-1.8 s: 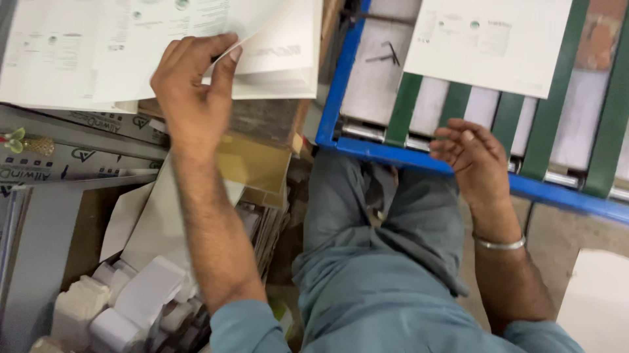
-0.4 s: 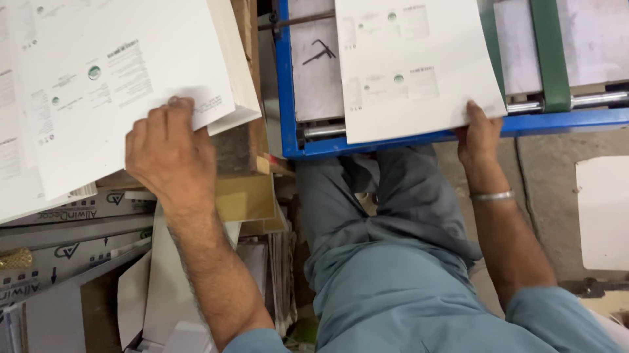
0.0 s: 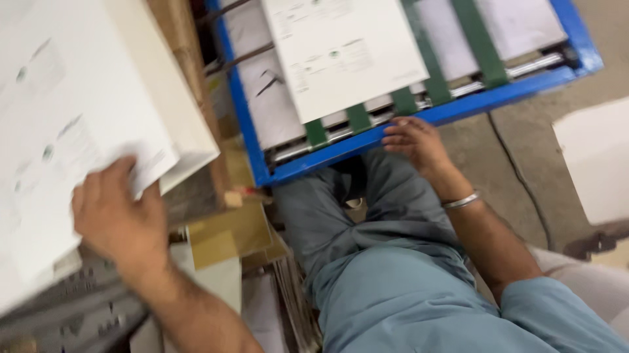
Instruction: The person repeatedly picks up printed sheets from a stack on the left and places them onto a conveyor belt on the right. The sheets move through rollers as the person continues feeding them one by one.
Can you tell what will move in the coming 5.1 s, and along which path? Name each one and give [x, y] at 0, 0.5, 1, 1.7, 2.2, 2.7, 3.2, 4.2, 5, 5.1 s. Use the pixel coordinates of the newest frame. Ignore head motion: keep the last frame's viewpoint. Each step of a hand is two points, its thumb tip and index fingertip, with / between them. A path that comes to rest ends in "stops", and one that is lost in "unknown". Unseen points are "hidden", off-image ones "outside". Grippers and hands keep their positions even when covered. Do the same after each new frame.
white printed sheet: [69, 108] [90, 76] [218, 65] [343, 42] [336, 2] [336, 2] [336, 2] hidden hidden hidden
white printed sheet: hidden hidden [36, 110] [59, 105] [64, 94] [77, 77] [188, 57] [357, 44] [294, 19] [294, 19]
white printed sheet: hidden hidden hidden hidden hidden hidden [33, 95] [60, 107] [94, 153] [123, 142]
left hand: [152, 181]/[133, 168] [159, 177]/[138, 152] [348, 186]/[328, 146] [154, 169]/[159, 159] [175, 177]/[146, 148] [161, 203]/[145, 166] [339, 184]/[316, 148] [178, 176]/[171, 171] [320, 158]/[289, 129] [332, 166]/[300, 136]
right hand: [403, 123]/[396, 121] [391, 136]/[380, 134] [347, 144]/[339, 126] [436, 121]/[446, 105] [404, 112]/[397, 109] [401, 120]/[395, 117] [339, 136]/[330, 118] [431, 89]/[436, 79] [349, 129]/[330, 112] [351, 110]/[337, 92]

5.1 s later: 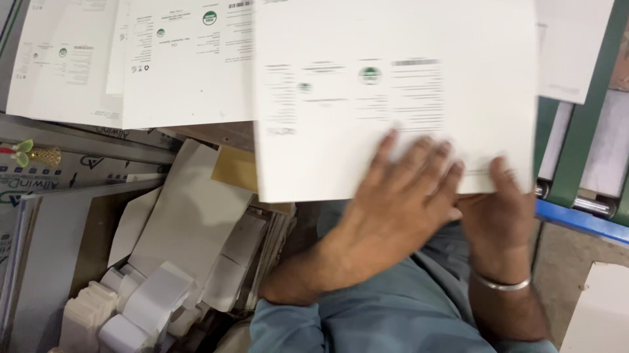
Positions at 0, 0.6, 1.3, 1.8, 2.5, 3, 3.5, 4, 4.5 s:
white printed sheet: [395, 88] [517, 105] [566, 87] outside outside hidden hidden hidden hidden
white printed sheet: [189, 59] [227, 20] [261, 7] outside [473, 88] [513, 123] [516, 107] [533, 73] hidden
white printed sheet: hidden hidden hidden [321, 74] [321, 74] outside [260, 15] [297, 45] [489, 91]
left hand: [458, 206]/[455, 159] [302, 77]/[302, 69] [313, 126]/[312, 101] [254, 92]/[259, 67] [325, 125]/[315, 85] [285, 101]/[295, 83] [297, 104]/[297, 98] [337, 139]/[344, 93] [348, 138]/[331, 98]
right hand: [501, 162]/[493, 131] [548, 215]/[556, 202] [559, 179]/[570, 170] [511, 173]/[495, 163] [548, 157]/[559, 143] [543, 229]/[551, 222] [546, 182]/[551, 176] [496, 180]/[480, 157] [546, 154]/[564, 134]

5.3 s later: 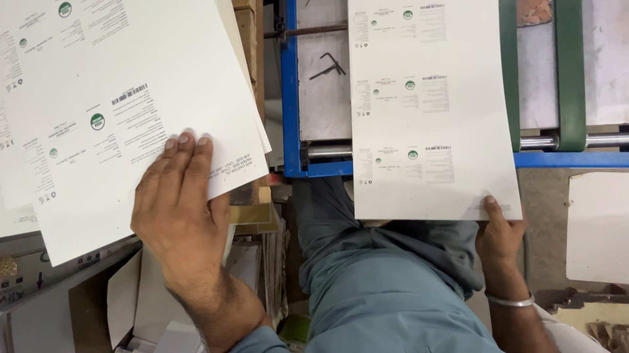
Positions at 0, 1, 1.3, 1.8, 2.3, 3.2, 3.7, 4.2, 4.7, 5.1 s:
white printed sheet: [432, 106] [422, 75] [422, 75] hidden hidden hidden hidden hidden hidden hidden
white printed sheet: [128, 108] [267, 147] [371, 97] [436, 79] [435, 98] [405, 71] hidden hidden hidden hidden
white printed sheet: hidden [70, 166] [70, 166] [108, 126] [115, 110] [210, 176] [416, 79] [424, 92] [432, 84] [437, 54]
white printed sheet: hidden hidden hidden hidden hidden [38, 170] [38, 170] [93, 114] [119, 91] [114, 90]
left hand: [219, 168]/[205, 143] [381, 213]/[370, 170] [285, 194]/[243, 159] [218, 158]/[200, 137] [207, 153]/[206, 138] [367, 200]/[357, 160] [226, 144]/[177, 101] [180, 130]/[156, 126] [192, 150]/[197, 153] [194, 158]/[194, 152]
right hand: [490, 198]/[494, 190] [419, 187]/[392, 149] [470, 127]/[473, 103] [508, 156]/[517, 144] [500, 190]/[506, 180] [396, 172]/[373, 144] [507, 132]/[521, 115] [505, 167]/[508, 155] [496, 169]/[500, 157] [470, 149]/[459, 145]

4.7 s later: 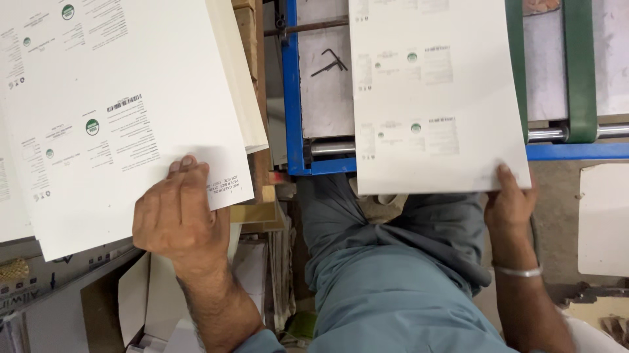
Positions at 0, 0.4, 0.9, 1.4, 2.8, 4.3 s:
white printed sheet: [434, 90] [438, 61] [438, 61] hidden hidden hidden
white printed sheet: [123, 110] [117, 109] [243, 127] [428, 77] [421, 58] hidden
white printed sheet: hidden hidden [54, 133] [100, 127] [93, 116] [434, 102]
white printed sheet: hidden hidden hidden hidden [202, 149] [113, 103]
left hand: [196, 165]/[201, 167] [198, 173]/[198, 167] [357, 211]/[355, 173] [221, 178]/[193, 150] [171, 183]/[162, 158] [204, 166]/[199, 164]
right hand: [504, 167]/[509, 154] [477, 147]/[465, 143] [410, 221]/[381, 177] [502, 120]/[516, 100] [464, 152]/[452, 145] [498, 194]/[502, 185]

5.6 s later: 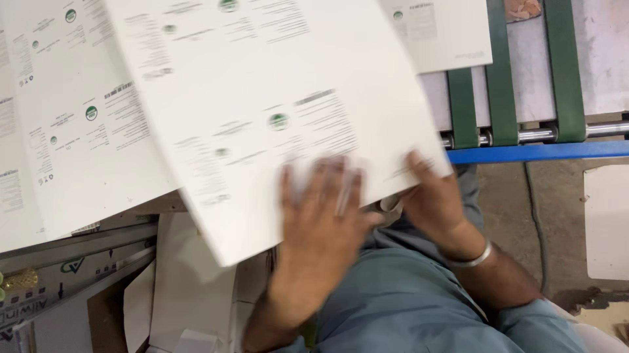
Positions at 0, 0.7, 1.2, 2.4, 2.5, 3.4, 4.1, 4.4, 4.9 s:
white printed sheet: [275, 108] [440, 100] [430, 89] [485, 17] hidden hidden hidden hidden hidden
white printed sheet: [79, 123] [122, 92] [119, 97] [386, 83] [426, 73] [437, 90] [443, 38] [443, 38] hidden
white printed sheet: hidden hidden hidden [113, 93] [113, 93] [128, 90] [122, 101] [266, 106] [436, 73]
white printed sheet: hidden hidden hidden hidden hidden hidden hidden [69, 111] [109, 98]
left hand: [378, 218]/[356, 175] [215, 159]/[212, 141] [210, 164]/[210, 157] [274, 164]/[225, 133] [232, 160]/[205, 124] [212, 159]/[216, 151] [182, 186]/[175, 156] [400, 215]/[377, 171] [214, 160]/[205, 133]
right hand: [415, 158]/[395, 151] [508, 184]/[508, 176] [493, 157]/[495, 150] [476, 123]/[488, 105] [496, 121]/[506, 106] [493, 168]/[495, 162] [446, 154]/[430, 144] [397, 178]/[381, 154] [506, 134]/[519, 117]

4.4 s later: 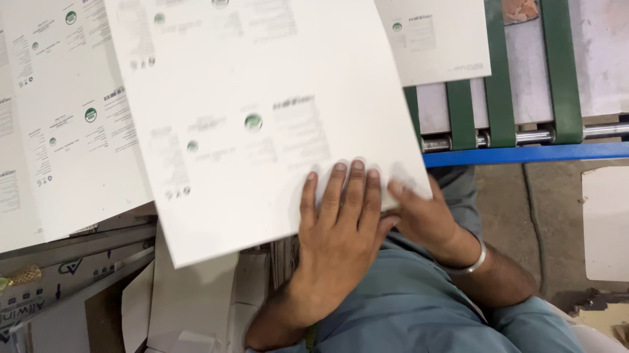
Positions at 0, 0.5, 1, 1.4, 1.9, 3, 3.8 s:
white printed sheet: [265, 113] [433, 79] [430, 108] [428, 85] [418, 57] hidden hidden
white printed sheet: [74, 118] [112, 106] [130, 93] [123, 104] [124, 115] [298, 100] [432, 73]
white printed sheet: hidden hidden hidden hidden hidden [94, 113] [124, 101]
left hand: [397, 219]/[374, 175] [214, 166]/[206, 139] [218, 156]/[210, 155] [204, 166]/[212, 154] [222, 188]/[205, 151] [341, 246]/[313, 198] [225, 148]/[222, 153]
right hand: [394, 183]/[378, 159] [502, 139]/[515, 122] [496, 198]/[502, 184] [489, 146]/[491, 136] [437, 155]/[422, 143] [447, 128]/[441, 111] [492, 129]/[499, 116]

